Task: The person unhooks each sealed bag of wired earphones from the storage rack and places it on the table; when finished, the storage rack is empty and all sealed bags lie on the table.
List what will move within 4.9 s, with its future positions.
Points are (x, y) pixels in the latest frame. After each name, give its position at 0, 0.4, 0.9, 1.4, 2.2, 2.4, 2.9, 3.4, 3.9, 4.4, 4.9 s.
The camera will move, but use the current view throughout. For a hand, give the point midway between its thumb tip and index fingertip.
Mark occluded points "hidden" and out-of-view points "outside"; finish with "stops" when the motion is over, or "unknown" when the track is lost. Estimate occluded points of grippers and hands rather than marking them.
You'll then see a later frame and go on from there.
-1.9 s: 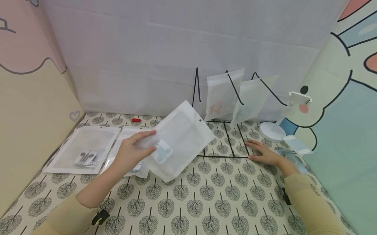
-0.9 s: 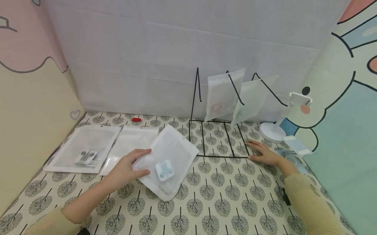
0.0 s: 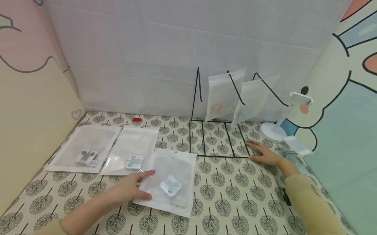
sealed bag with light blue earphones: (168, 181) (173, 185) (171, 188) (169, 191) stops
left hand: (153, 184) (156, 195) (152, 200) (153, 186) (187, 135) (189, 137) (190, 142) stops

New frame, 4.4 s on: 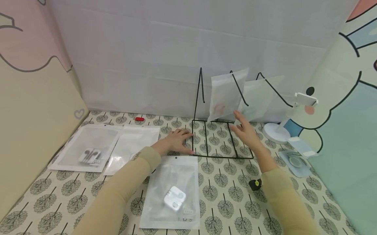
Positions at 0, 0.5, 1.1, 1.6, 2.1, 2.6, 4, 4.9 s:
sealed bag with pink earphones: (227, 95) (227, 95) (228, 96) (228, 96) (230, 96) (232, 98) (247, 105) (255, 108)
right hand: (231, 118) (233, 107) (240, 97) (243, 96) (238, 109) (241, 111) (269, 111) (276, 118)

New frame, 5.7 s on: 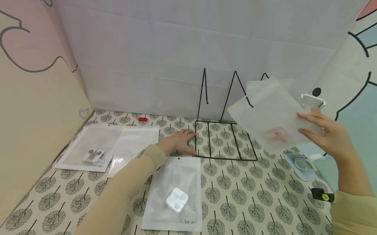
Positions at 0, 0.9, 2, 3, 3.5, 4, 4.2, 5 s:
sealed bag with pink earphones: (270, 117) (279, 123) (273, 160) (249, 182) (245, 187) (244, 196) (241, 198) (229, 197)
right hand: (299, 125) (311, 128) (297, 165) (270, 184) (266, 188) (261, 200) (257, 202) (243, 199)

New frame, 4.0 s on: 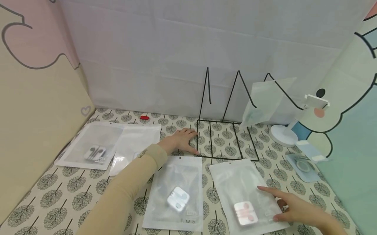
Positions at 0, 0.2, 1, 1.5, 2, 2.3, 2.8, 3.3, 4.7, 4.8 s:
sealed bag with pink earphones: (245, 196) (242, 198) (230, 198) stops
right hand: (263, 202) (259, 203) (244, 200) (255, 179) (266, 138) (275, 119) (282, 101) (282, 98) (278, 101) (279, 102)

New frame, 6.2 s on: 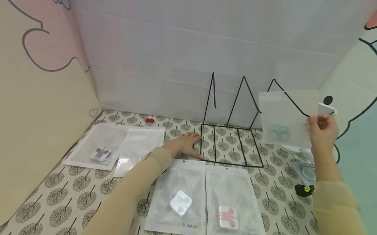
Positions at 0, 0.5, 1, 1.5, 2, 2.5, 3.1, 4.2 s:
sealed bag with green earphones: (289, 119) (299, 125) (307, 128) (315, 133) (321, 138) (326, 145) (324, 155) (295, 187)
right hand: (312, 117) (327, 117) (339, 115) (350, 118) (353, 121) (359, 130) (349, 153) (309, 177)

